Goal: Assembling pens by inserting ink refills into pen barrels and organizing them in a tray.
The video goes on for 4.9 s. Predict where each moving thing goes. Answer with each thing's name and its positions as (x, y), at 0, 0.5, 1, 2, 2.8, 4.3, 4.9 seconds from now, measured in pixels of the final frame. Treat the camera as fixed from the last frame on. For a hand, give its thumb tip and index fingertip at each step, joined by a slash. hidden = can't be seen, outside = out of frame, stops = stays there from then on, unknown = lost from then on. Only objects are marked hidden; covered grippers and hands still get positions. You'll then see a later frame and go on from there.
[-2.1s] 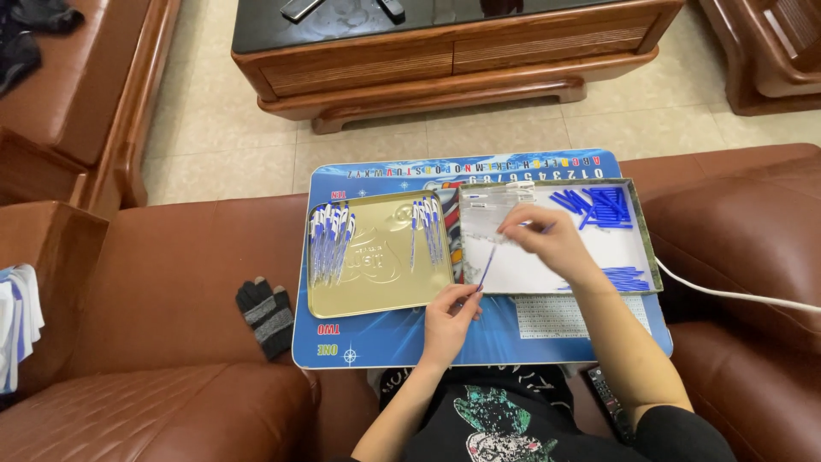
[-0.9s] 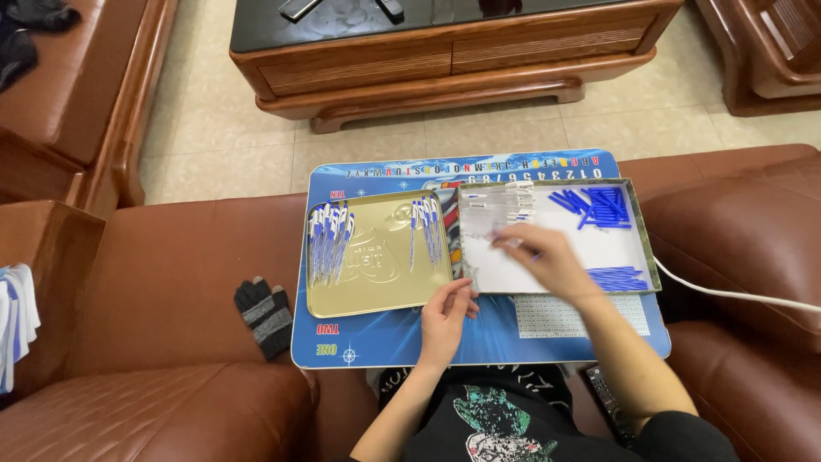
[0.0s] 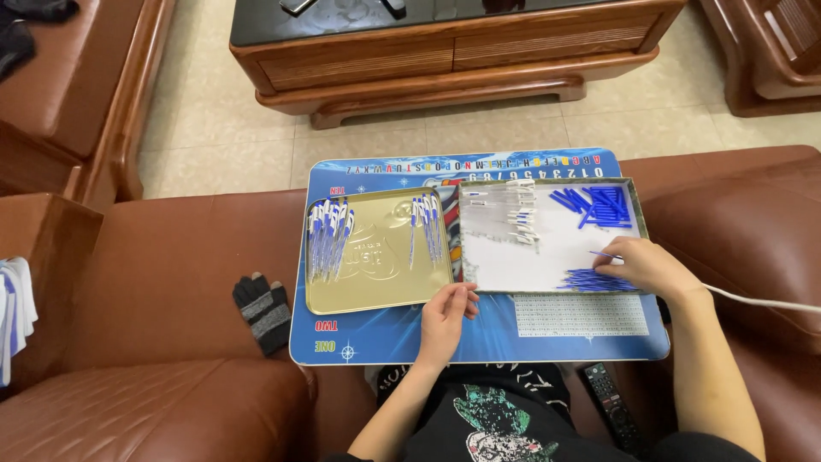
blue ink refill: (607, 255) (609, 251) (616, 243) (554, 286) (520, 322) hidden (549, 303)
clear pen barrel with white clip: (414, 228) (414, 228) (410, 230) (476, 288) (475, 291) (494, 303) (504, 310)
blue pen plunger: hidden hidden hidden hidden hidden (504, 290) (525, 289)
left hand: (463, 289)/(477, 288) (420, 242)/(418, 236) (401, 247)/(401, 225) (488, 293)/(487, 281) (477, 287)/(476, 276) (508, 310)/(497, 296) (514, 316)/(509, 301)
right hand: (598, 270)/(596, 273) (593, 255)/(610, 273) (599, 238)/(598, 238) (540, 276)/(505, 269) (485, 299)/(480, 293) (502, 293)/(497, 287) (533, 278)/(525, 280)

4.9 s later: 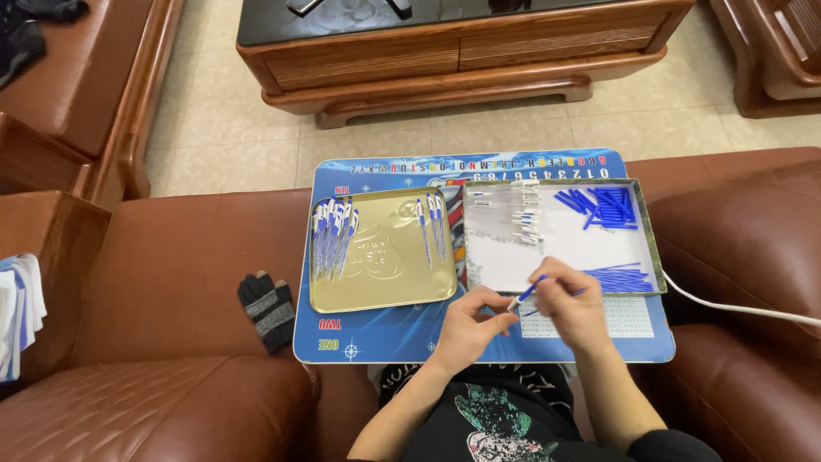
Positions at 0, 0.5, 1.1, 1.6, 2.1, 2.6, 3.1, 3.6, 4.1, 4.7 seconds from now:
blue ink refill: (554, 303) (638, 260) hidden hidden hidden hidden hidden hidden hidden hidden
clear pen barrel with white clip: (508, 309) (488, 296) (482, 291) (484, 290) (489, 297) (496, 318) (494, 294) (490, 260) (599, 200) (550, 208)
blue pen plunger: (530, 289) (600, 241) (595, 214) (593, 199) hidden hidden hidden hidden hidden hidden
left hand: (519, 316)/(514, 301) (493, 303)/(489, 295) (484, 295)/(485, 291) (487, 295)/(488, 293) (488, 298)/(491, 278) (469, 285)/(470, 276) (453, 276)/(463, 278) (483, 295)/(486, 288) stops
right hand: (538, 278)/(529, 279) (616, 231)/(605, 230) (547, 217)/(547, 207) (592, 205)/(591, 200) (590, 194)/(596, 193) (511, 273)/(499, 266) (479, 297)/(473, 283) (485, 267)/(479, 257) (582, 202)/(576, 186) (543, 216)/(543, 204)

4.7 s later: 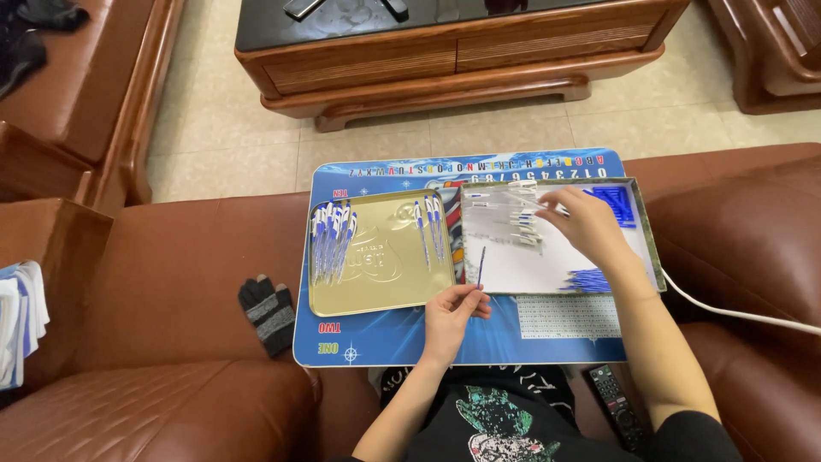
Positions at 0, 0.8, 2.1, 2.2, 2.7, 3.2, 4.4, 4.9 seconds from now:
clear pen barrel with white clip: (549, 208) (496, 197) hidden hidden hidden hidden hidden hidden
blue ink refill: (481, 267) (487, 269) (480, 263) (480, 263) (472, 256) (464, 262) (533, 246) (596, 273)
left hand: (478, 291)/(481, 286) (480, 294)/(482, 290) (476, 291)/(478, 287) (476, 291)/(478, 287) (470, 289)/(474, 285) (464, 286)/(469, 282) (470, 293)/(478, 288) (391, 260)/(399, 256)
right hand: (542, 216)/(542, 203) (501, 201)/(496, 198) (479, 254)/(482, 254) (479, 251)/(480, 251) (496, 271)/(492, 268) (488, 279)/(484, 277) (542, 260)/(533, 245) (600, 277)/(598, 281)

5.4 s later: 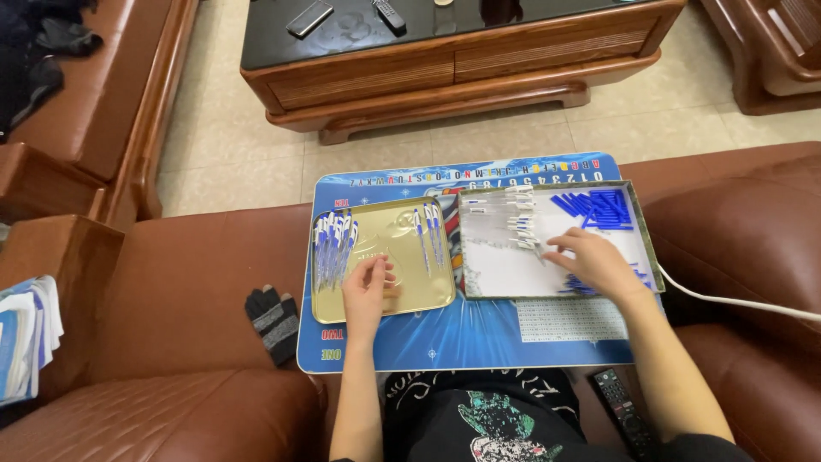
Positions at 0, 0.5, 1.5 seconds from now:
right hand: (547, 255)/(546, 245) (529, 260)/(530, 247) (518, 258)/(525, 256)

